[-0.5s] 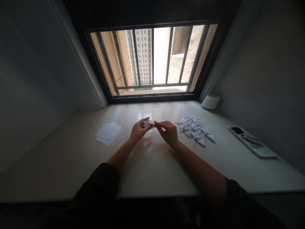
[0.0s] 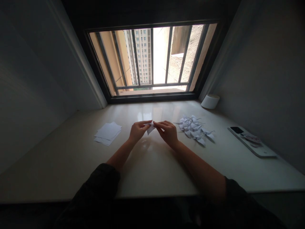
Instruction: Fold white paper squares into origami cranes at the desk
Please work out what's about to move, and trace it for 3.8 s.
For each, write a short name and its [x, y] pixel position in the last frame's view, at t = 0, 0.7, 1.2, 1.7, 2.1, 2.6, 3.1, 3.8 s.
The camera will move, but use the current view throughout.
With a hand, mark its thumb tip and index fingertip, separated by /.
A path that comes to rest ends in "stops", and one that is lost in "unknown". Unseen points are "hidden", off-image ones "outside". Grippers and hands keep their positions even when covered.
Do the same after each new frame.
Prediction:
right hand: [156, 127]/[152, 123] [156, 126]/[155, 115] [154, 127]/[153, 118] [157, 124]/[155, 119] [156, 125]/[154, 121] [157, 124]/[156, 120] [155, 126]/[153, 122] [155, 126]/[151, 122]

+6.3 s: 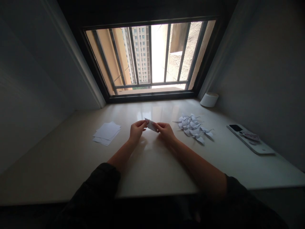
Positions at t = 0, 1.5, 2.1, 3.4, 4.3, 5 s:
left hand: [149, 121]/[149, 121] [148, 120]/[147, 122] [144, 118]/[145, 122] [142, 118]/[144, 119] [150, 121]/[150, 126] [144, 119]/[146, 122]

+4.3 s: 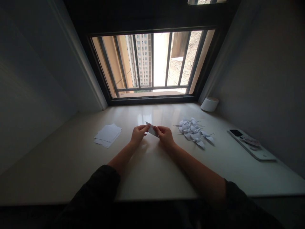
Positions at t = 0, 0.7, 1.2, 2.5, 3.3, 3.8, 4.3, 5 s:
partly folded white paper crane: [152, 129] [147, 126] [150, 123] stops
left hand: [151, 125]/[151, 129] [145, 122]/[147, 125] [147, 122]/[148, 123] [150, 124]/[150, 125] [148, 123]/[149, 124] [148, 123]/[148, 124] [148, 123]/[149, 124] [149, 123]/[150, 121]
right hand: [154, 127]/[153, 133] [150, 131]/[149, 134] [154, 128]/[153, 128] [156, 127]/[156, 125] [153, 129]/[154, 125] [152, 131]/[153, 127] [153, 129]/[151, 128] [152, 130]/[152, 130]

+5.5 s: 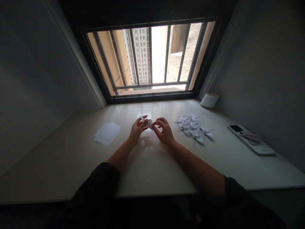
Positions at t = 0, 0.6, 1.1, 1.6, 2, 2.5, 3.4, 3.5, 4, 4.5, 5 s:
left hand: [147, 120]/[147, 117] [147, 120]/[148, 115] [150, 122]/[150, 116] [150, 122]/[151, 117] [154, 127]/[155, 119] [159, 133]/[155, 117] [152, 124]/[153, 119] [152, 123]/[151, 119] [151, 123]/[149, 120] [152, 124]/[150, 122] [151, 124]/[151, 122]
right hand: [153, 127]/[152, 126] [156, 126]/[154, 123] [155, 126]/[153, 124] [154, 127]/[153, 125] [155, 126]/[153, 123] [158, 125]/[153, 122] [157, 125]/[152, 118] [157, 125]/[152, 118] [155, 126]/[153, 118] [155, 124]/[154, 119] [156, 125]/[151, 121]

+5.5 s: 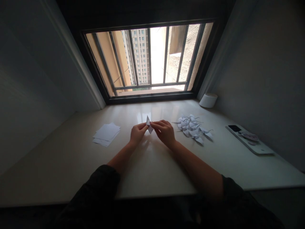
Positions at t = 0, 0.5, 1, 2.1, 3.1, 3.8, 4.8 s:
left hand: [149, 126]/[150, 123] [149, 125]/[149, 120] [151, 125]/[150, 121] [151, 127]/[151, 123] [150, 125]/[146, 116] [154, 128]/[155, 126] [152, 127]/[153, 126]
right hand: [154, 128]/[149, 123] [153, 126]/[151, 119] [152, 127]/[152, 121] [154, 124]/[154, 121] [154, 123]/[155, 120] [155, 125]/[153, 120] [153, 127]/[149, 122]

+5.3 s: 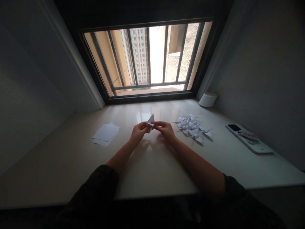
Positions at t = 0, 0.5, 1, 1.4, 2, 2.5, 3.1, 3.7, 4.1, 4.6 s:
left hand: [152, 126]/[152, 124] [149, 124]/[149, 122] [150, 125]/[151, 124] [151, 126]/[151, 126] [150, 125]/[151, 126] [149, 123]/[149, 125] [146, 121]/[147, 120] [149, 123]/[149, 122] [147, 121]/[148, 121] [144, 120]/[146, 121]
right hand: [153, 125]/[152, 123] [153, 126]/[152, 123] [153, 125]/[154, 122] [154, 124]/[154, 121] [153, 125]/[152, 123] [152, 126]/[150, 128] [151, 128]/[151, 130] stops

